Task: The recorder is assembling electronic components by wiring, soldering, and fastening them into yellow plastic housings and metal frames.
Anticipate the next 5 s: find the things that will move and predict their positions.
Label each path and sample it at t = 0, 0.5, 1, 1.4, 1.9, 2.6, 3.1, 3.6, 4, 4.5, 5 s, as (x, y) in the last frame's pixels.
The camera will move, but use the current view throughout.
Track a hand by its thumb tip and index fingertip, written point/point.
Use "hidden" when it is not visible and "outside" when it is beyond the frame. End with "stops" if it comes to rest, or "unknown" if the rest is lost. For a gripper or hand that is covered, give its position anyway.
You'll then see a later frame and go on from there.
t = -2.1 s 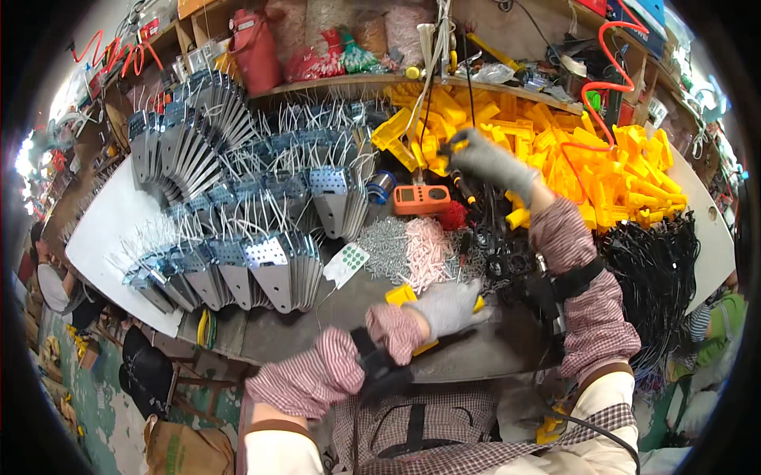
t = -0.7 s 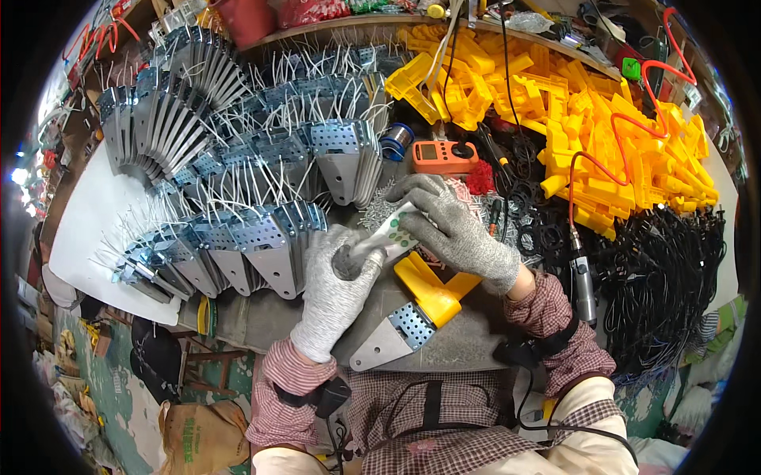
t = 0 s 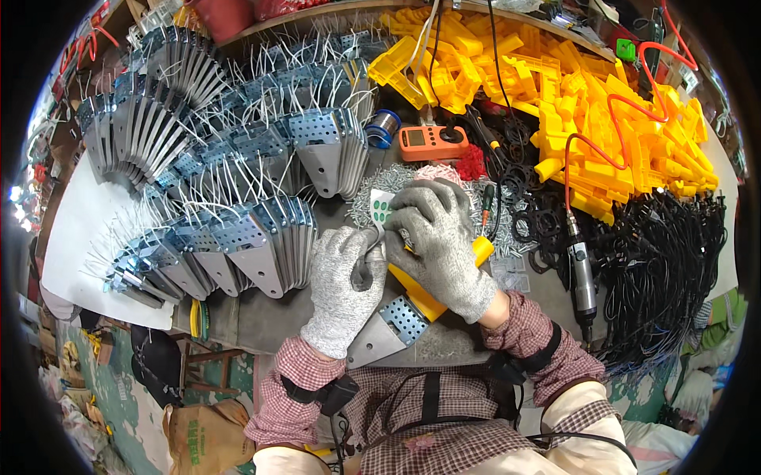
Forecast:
assembled yellow-handled metal heating tool: (410, 306) (410, 306) (427, 269) (413, 275) (298, 465) hidden hidden hidden hidden hidden hidden
white sheet of green stickers: (380, 214) (346, 202) stops
perforated metal heating plate with wires: (253, 247) (253, 247) (253, 247) (253, 247) (253, 247) (268, 313) (465, 310) (470, 308) (469, 309) (466, 318) (469, 317)
yellow T-shaped plastic housing: hidden hidden hidden hidden hidden hidden hidden hidden hidden (506, 65) (530, 60)
black ring gasket: hidden hidden hidden hidden hidden hidden hidden (404, 315) (394, 325) (423, 332) (429, 328)
left hand: (373, 247)/(372, 233) (402, 368)/(395, 326) (467, 284)/(463, 247) (465, 276)/(453, 247) (324, 467)/(311, 457) (241, 303)/(236, 282) (459, 348)/(447, 283) (384, 341)/(376, 290) (411, 349)/(402, 288) (432, 357)/(437, 301) (439, 353)/(444, 298)
right hand: (394, 239)/(396, 222) (417, 235)/(417, 226) (447, 137)/(442, 133) (459, 89)/(461, 77) (390, 392)/(385, 387) (508, 288)/(501, 279) (511, 197)/(507, 191) (420, 328)/(408, 313) (418, 350)/(408, 320) (530, 102)/(527, 81) (545, 68)/(547, 53)

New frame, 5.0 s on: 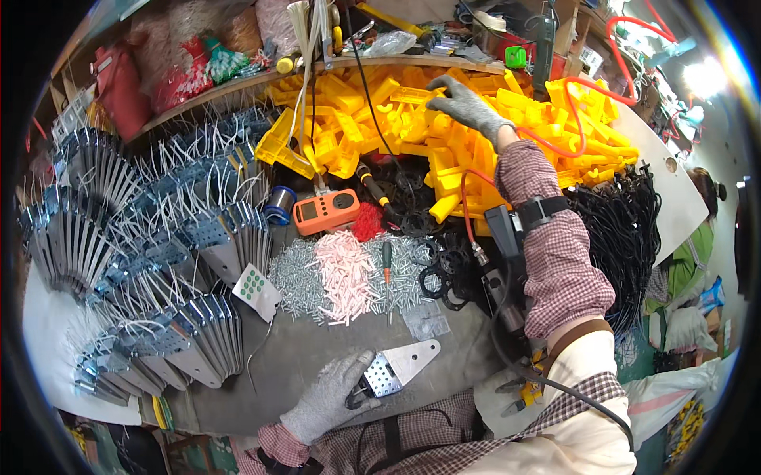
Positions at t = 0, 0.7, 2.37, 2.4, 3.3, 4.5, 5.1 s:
yellow T-shaped plastic housing: (415, 99) (314, 400) (345, 402) (345, 402) (350, 400) (359, 407) (355, 405)
left hand: (379, 404)/(369, 355) (285, 373)/(299, 348) (366, 443)/(377, 387) (366, 443)/(377, 387) (368, 444)/(374, 391) (385, 442)/(372, 374) (382, 441)/(382, 386)
right hand: (430, 104)/(432, 86) (422, 417)/(387, 343) (375, 378)/(368, 368) (375, 378)/(367, 368) (431, 301)/(426, 287) (387, 403)/(379, 391) (505, 309)/(506, 262)

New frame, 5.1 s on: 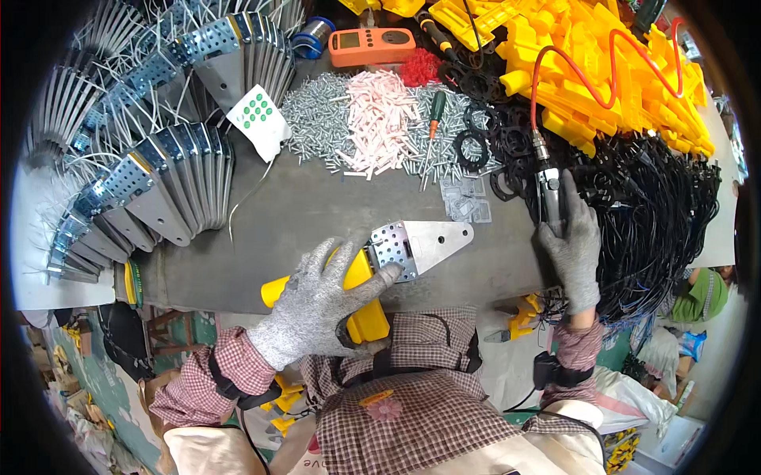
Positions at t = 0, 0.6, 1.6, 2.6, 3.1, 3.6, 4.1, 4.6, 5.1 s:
perforated metal heating plate with wires: (416, 247) (413, 251) (410, 254) (414, 249) (413, 248) (444, 224) (341, 242) (341, 242) (350, 230)
yellow T-shaped plastic housing: (354, 292) (354, 290) (353, 293) (363, 303) (366, 303) (393, 301) (407, 275) (393, 264) (393, 264)
black ring gasket: (371, 258) (370, 261) (371, 265) hidden hidden hidden (381, 246) (381, 246) (380, 233)
silver pneumatic screwdriver: (551, 202) (490, 205) (481, 206) (507, 230) (502, 228) (565, 188) (548, 187) stops
left hand: (374, 345)/(394, 274) (371, 344)/(393, 272) (373, 345)/(396, 279) (384, 346)/(388, 256) (387, 352)/(384, 260) (446, 261)/(412, 220) (355, 190)/(370, 177) (353, 168)/(369, 154) (346, 200)/(354, 192)
right hand: (551, 227)/(570, 173) (513, 179)/(511, 165) (503, 182)/(501, 164) (526, 210)/(523, 186) (522, 207)/(520, 183) (574, 183)/(549, 159) (442, 297)/(426, 268) (591, 217)/(589, 198) (657, 217)/(637, 182)

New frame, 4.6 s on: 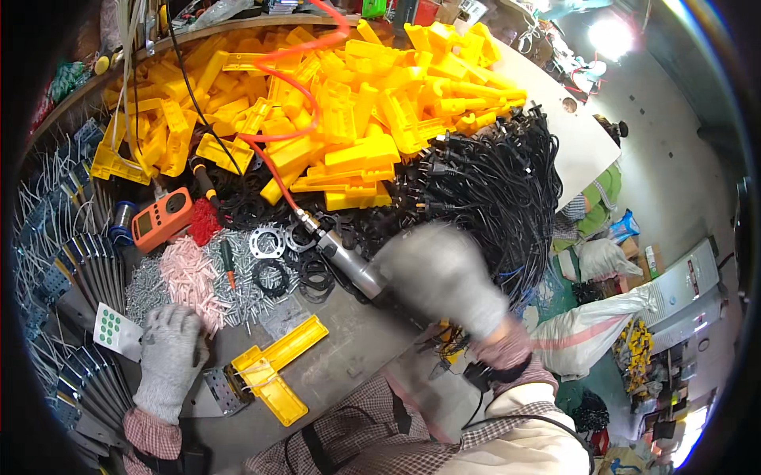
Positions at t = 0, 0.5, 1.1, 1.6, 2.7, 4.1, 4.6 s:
perforated metal heating plate with wires: (212, 394) (215, 391) (214, 424) (206, 422) stops
black ring gasket: (237, 382) (236, 384) (234, 415) stops
black power cord: hidden (422, 206) (328, 315) (275, 278) (280, 267) (300, 269) (305, 277)
left hand: (194, 338)/(196, 323) (199, 369)/(201, 361) (202, 405)/(200, 394) (223, 343)/(224, 328) (204, 348)/(209, 332) (158, 288)/(154, 281) (194, 333)/(197, 319)
right hand: (396, 272)/(382, 259) (455, 234)/(422, 211) (377, 391)/(360, 394) (231, 335)/(221, 322) (239, 345)/(229, 332) (235, 307)/(231, 309) (235, 337)/(238, 343)

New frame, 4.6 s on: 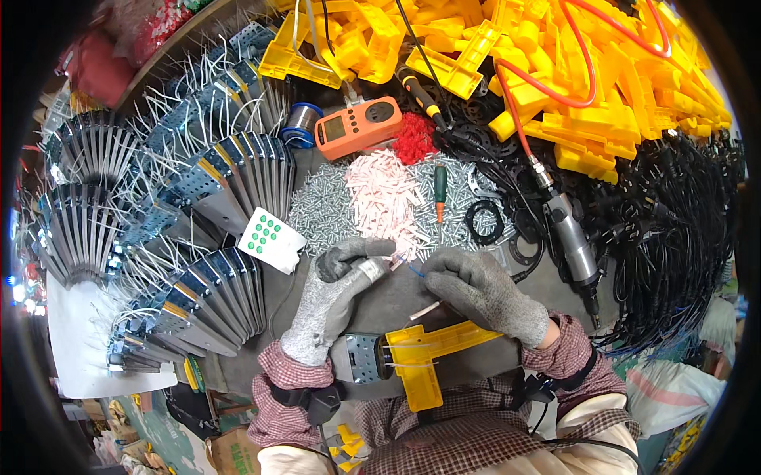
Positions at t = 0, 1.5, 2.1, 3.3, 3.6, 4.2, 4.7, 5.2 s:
black power cord: (529, 237) (526, 238) (533, 231) (534, 240) (526, 248) stops
small red LED with leads: hidden hidden hidden (419, 251) (426, 272) (420, 288) (425, 301) (429, 312)
left hand: (378, 262)/(385, 246) (407, 268)/(398, 254) (336, 392)/(306, 377) (436, 261)/(429, 242) (425, 285)/(420, 277) (414, 304)/(411, 292) (412, 366)/(413, 363) (414, 326)/(413, 318)
right hand: (429, 280)/(426, 284) (440, 275)/(409, 249) (432, 260)/(423, 242) (426, 279)/(424, 266) (433, 280)/(430, 255) (428, 285)/(429, 279) (439, 345)/(431, 331) (427, 308)/(426, 299)

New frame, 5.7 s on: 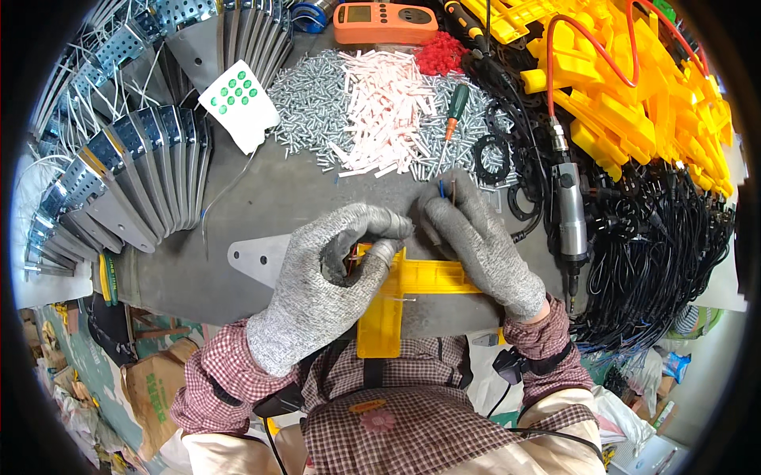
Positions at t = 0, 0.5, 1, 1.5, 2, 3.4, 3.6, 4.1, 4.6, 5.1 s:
black power cord: (537, 199) (529, 200) (522, 194) (525, 196) (527, 201) (534, 210) (533, 217) (535, 215) (537, 214) (537, 196)
small red LED with leads: (404, 238) (395, 236) (392, 236) (343, 246) (365, 255) hidden (391, 251) (373, 230) (355, 209) hidden
left hand: (390, 251)/(394, 232) (371, 247)/(376, 233) (374, 255)/(375, 240) (378, 249)/(376, 229) (394, 264)/(384, 221) (382, 247)/(390, 223) (379, 256)/(398, 233) (373, 261)/(400, 226) (330, 269)/(353, 240) (366, 297)/(384, 277)
right hand: (432, 208)/(423, 218) (404, 226)/(396, 222) (399, 230)/(388, 220) (396, 246)/(397, 231) (403, 250)/(400, 230) (410, 259)/(405, 240) (404, 265)/(398, 237) (405, 265)/(409, 233) (403, 229)/(400, 224) (444, 264)/(436, 235)

